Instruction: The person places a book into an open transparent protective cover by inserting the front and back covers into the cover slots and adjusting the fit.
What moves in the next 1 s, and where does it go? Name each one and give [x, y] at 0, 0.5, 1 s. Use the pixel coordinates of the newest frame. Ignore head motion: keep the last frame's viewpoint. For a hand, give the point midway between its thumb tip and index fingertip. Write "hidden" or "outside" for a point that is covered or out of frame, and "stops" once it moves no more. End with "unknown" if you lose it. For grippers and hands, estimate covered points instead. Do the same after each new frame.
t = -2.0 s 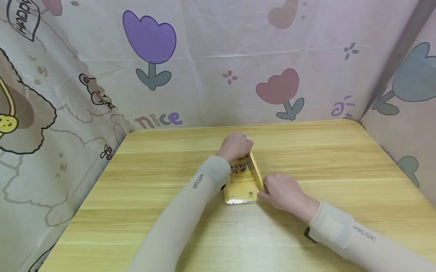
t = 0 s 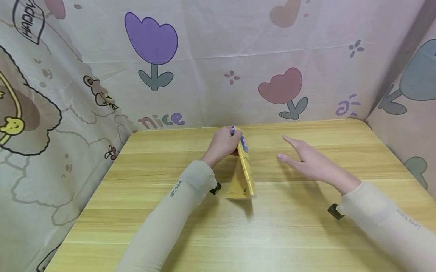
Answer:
yellow book with transparent cover: [244, 168] [249, 166] [262, 166]

